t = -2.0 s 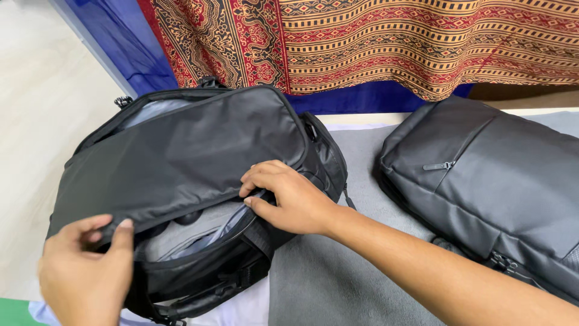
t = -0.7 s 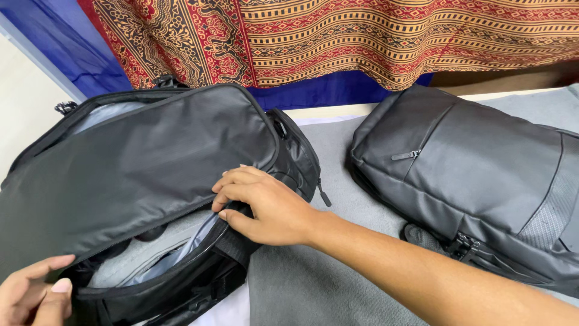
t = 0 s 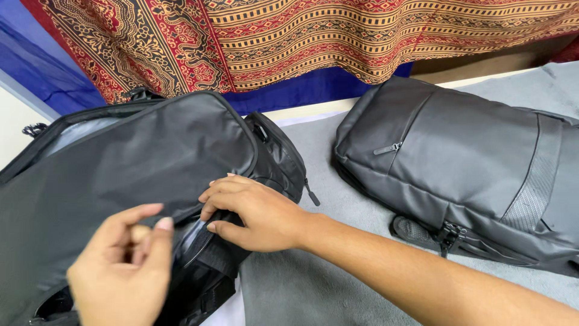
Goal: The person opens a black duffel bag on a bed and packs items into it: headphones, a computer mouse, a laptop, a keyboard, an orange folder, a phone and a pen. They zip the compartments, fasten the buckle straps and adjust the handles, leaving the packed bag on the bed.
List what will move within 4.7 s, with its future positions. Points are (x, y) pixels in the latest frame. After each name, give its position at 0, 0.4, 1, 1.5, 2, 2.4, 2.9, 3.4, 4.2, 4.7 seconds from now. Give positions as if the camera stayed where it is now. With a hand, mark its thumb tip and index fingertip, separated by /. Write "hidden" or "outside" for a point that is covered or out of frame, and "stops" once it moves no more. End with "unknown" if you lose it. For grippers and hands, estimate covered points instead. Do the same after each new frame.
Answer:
black duffel bag: (140, 204) (138, 212) (138, 217) (138, 223) (138, 224) (139, 221) (134, 224) (130, 229) stops
left hand: (165, 226)/(157, 212) (56, 308)/outside (62, 317)/(49, 324) (50, 307)/(48, 317) (130, 266)/(128, 278) (213, 214)/(202, 236) (207, 211)/(206, 214) (215, 217)/(202, 215) (210, 208)/(200, 212) (216, 170)/(208, 157)
right hand: (215, 232)/(208, 219) (214, 229)/(210, 220) (212, 226)/(206, 218) (206, 233)/(199, 226) (202, 247)/(192, 226) (218, 226)/(211, 208) (226, 217)/(222, 202) (222, 210)/(221, 203) (236, 185)/(243, 176) (238, 181)/(246, 178)

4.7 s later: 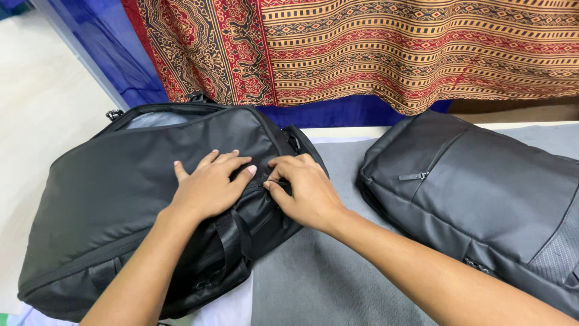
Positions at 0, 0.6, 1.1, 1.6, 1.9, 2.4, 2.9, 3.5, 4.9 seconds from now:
black duffel bag: (172, 213) (172, 212) (174, 208) (170, 203) (172, 201) (176, 196) (176, 201) (180, 203) (170, 207)
left hand: (251, 173)/(245, 161) (239, 171)/(210, 155) (238, 179)/(210, 165) (274, 131)/(267, 119) (269, 119)/(267, 112) (240, 99)/(227, 103) (239, 94)/(230, 102) (147, 120)/(136, 126) (175, 196)/(176, 173)
right hand: (269, 186)/(276, 184) (279, 167)/(290, 165) (272, 139)/(279, 134) (273, 116)/(275, 112) (265, 122)/(279, 121) (268, 141)/(272, 139) (240, 116)/(248, 102) (253, 104)/(260, 103) (268, 165)/(278, 138)

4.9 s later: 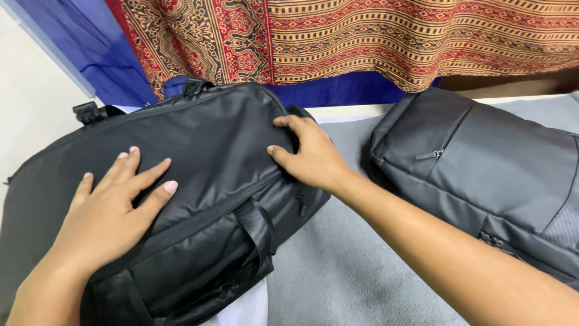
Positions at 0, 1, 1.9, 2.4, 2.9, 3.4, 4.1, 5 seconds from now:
black duffel bag: (165, 204) (168, 214) (163, 197) (164, 191) (167, 195) (167, 195) (166, 193) (166, 188)
left hand: (169, 191)/(165, 164) (148, 209)/(151, 183) (216, 187)/(222, 175) (198, 110)/(199, 118) (202, 92)/(190, 65) (194, 105)/(195, 111) (189, 88)/(193, 104) (168, 96)/(163, 106)
right hand: (271, 150)/(278, 119) (267, 225)/(238, 213) (260, 199)/(248, 191) (225, 158)/(223, 149) (215, 138)/(222, 126) (213, 134)/(221, 124) (214, 139)/(215, 140) (219, 139)/(221, 139)

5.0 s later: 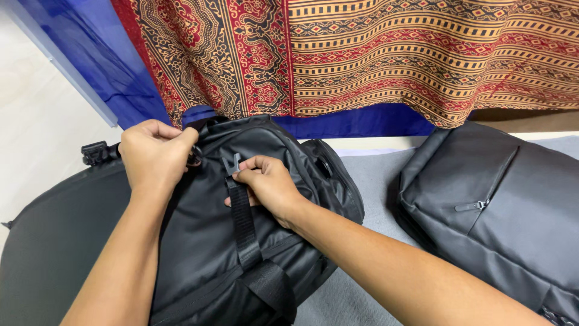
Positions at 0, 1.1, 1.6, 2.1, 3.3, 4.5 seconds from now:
black duffel bag: (179, 225) (180, 234) (180, 237) (182, 237) (197, 245) (200, 254)
left hand: (187, 130)/(182, 139) (203, 149)/(210, 149) (204, 149)/(215, 151) (121, 129)/(90, 127) (90, 169)/(69, 172) outside
right hand: (236, 173)/(238, 172) (230, 181)/(226, 177) (231, 176)/(228, 171) (217, 173)/(223, 155) (158, 209)/(162, 192) outside

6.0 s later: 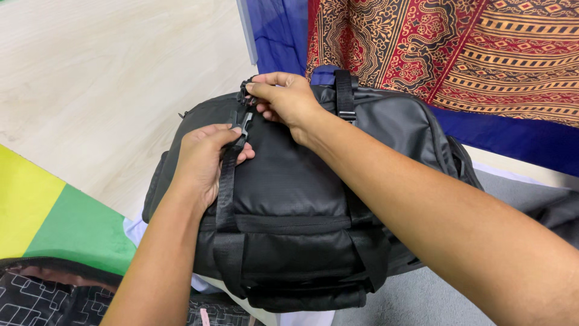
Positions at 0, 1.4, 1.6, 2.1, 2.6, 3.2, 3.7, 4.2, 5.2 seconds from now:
left hand: (238, 128)/(243, 131) (244, 133)/(250, 133) (244, 132)/(250, 133) (226, 150)/(222, 137) (243, 266)/(223, 260) (226, 287)/(231, 254) (288, 144)/(261, 105) (290, 133)/(271, 111) (276, 140)/(259, 136)
right hand: (247, 88)/(249, 85) (254, 101)/(244, 104) (254, 106)/(245, 106) (287, 187)/(279, 165) (388, 240)/(387, 223) (385, 315)/(384, 256) (362, 141)/(378, 153) (348, 125)/(356, 129) (311, 4)/(319, 16)

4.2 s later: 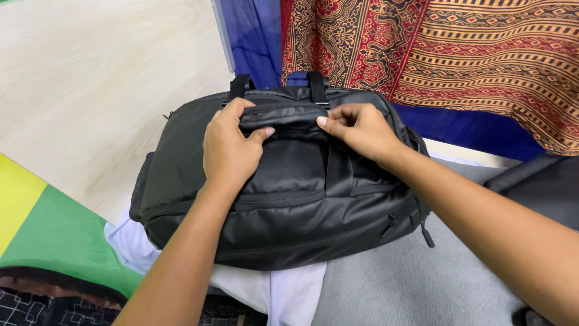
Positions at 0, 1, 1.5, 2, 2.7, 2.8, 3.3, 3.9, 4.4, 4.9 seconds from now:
black duffel bag: (279, 177) (290, 180) (281, 180) (275, 181) (273, 186) (272, 185) (278, 182) (277, 185) (278, 181) (272, 184)
left hand: (270, 131)/(251, 111) (258, 136)/(242, 133) (257, 144)/(256, 136) (263, 142)/(252, 130) (254, 139)/(233, 126) (252, 140)/(230, 125) (237, 156)/(235, 143) (236, 144)/(233, 133) (243, 146)/(232, 145) (245, 145)/(236, 124)
right hand: (321, 123)/(328, 127) (282, 16)/(290, 27) (298, 132)/(293, 131) (302, 134)/(302, 133) (288, 129)/(282, 121) (285, 127)/(280, 122) (286, 139)/(292, 133) (291, 136)/(292, 128) (291, 168)/(294, 152) (287, 155)/(301, 151)

